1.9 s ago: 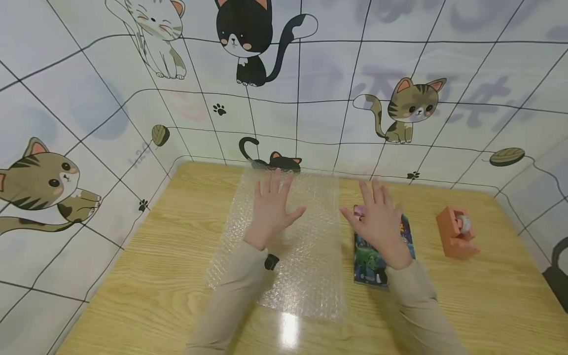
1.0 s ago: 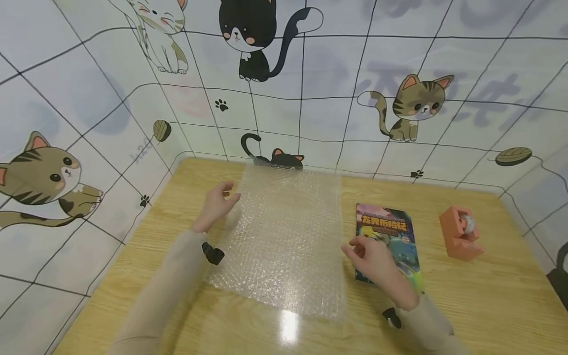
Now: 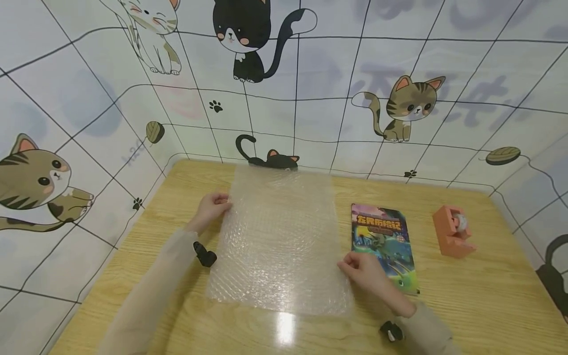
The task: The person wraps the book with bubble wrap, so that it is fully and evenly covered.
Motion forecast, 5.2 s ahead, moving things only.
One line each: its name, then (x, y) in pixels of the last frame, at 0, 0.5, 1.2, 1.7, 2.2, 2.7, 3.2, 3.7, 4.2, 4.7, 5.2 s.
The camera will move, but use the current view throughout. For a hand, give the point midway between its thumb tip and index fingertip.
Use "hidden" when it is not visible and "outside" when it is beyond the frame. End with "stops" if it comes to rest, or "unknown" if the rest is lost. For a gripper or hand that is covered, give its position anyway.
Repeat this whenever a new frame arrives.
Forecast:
clear bubble wrap sheet: (281, 237) (283, 239) (286, 241) (288, 242) (287, 243) (288, 242) (294, 235) stops
left hand: (233, 201) (226, 219) (226, 241) (230, 252) (229, 252) (229, 248) (236, 234) (301, 211) (357, 205) (364, 214) (369, 215)
right hand: (344, 267) (353, 252) (357, 234) (359, 227) (359, 226) (359, 225) (382, 226) (403, 236) (410, 240) stops

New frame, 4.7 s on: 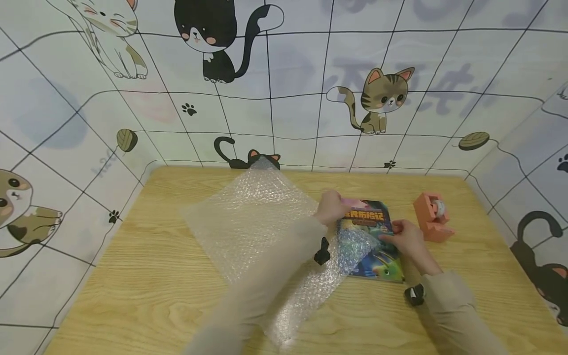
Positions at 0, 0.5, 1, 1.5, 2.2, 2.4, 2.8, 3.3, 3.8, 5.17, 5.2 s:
colorful paperback book: (368, 239) (369, 238) (371, 238) (375, 236) (398, 229) (407, 227) (404, 226) (368, 219) (322, 216) (270, 235) (270, 235)
left hand: (346, 208) (350, 209) (352, 201) (355, 198) (376, 189) (382, 186) (375, 183) (339, 178) (296, 178) (247, 209) (247, 209)
right hand: (390, 231) (389, 233) (393, 234) (397, 234) (427, 221) (438, 219) (437, 214) (401, 206) (353, 201) (297, 221) (297, 221)

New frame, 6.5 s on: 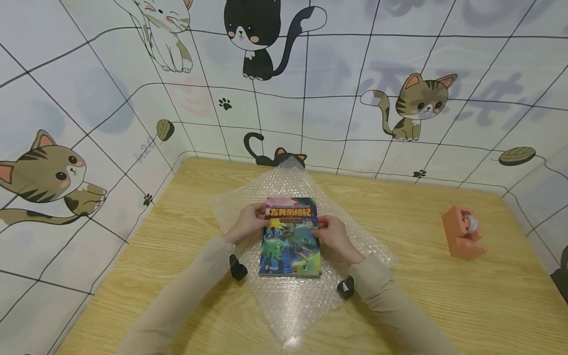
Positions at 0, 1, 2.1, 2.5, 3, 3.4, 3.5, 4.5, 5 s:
left hand: (273, 214) (275, 237) unknown
right hand: (318, 227) (313, 251) (292, 326) (295, 312) (294, 265) (294, 248) (294, 244) (295, 239) (304, 200)

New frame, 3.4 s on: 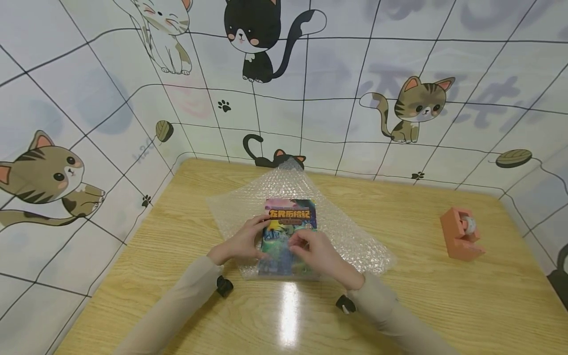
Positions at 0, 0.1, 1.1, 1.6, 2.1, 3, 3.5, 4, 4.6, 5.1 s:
right hand: (293, 249) (293, 246) (294, 240) (303, 202) (312, 183) (305, 186) (307, 211) (306, 217) (311, 218) (358, 224)

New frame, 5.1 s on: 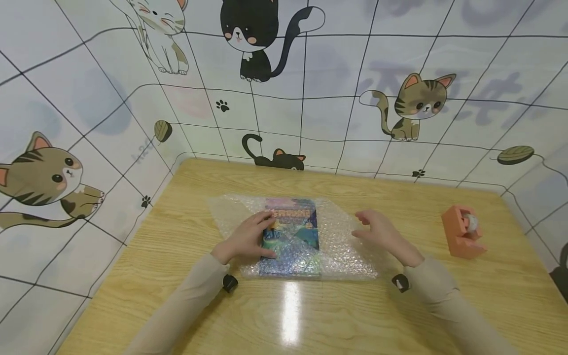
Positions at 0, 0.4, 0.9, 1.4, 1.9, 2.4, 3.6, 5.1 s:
clear bubble wrap sheet: (291, 238) (291, 238) (291, 237) (284, 237) stops
left hand: (279, 237) (279, 236) (279, 237) (279, 237) (279, 236) (282, 236) (281, 243) (226, 211)
right hand: (358, 223) (371, 239) (374, 239) (333, 225) (296, 230) (289, 236) (300, 243) unknown

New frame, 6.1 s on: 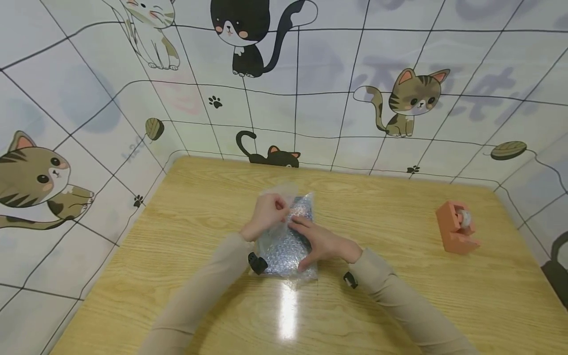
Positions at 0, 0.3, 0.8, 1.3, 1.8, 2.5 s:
left hand: (290, 209) (292, 212) (290, 213) (289, 219) (289, 239) (290, 241)

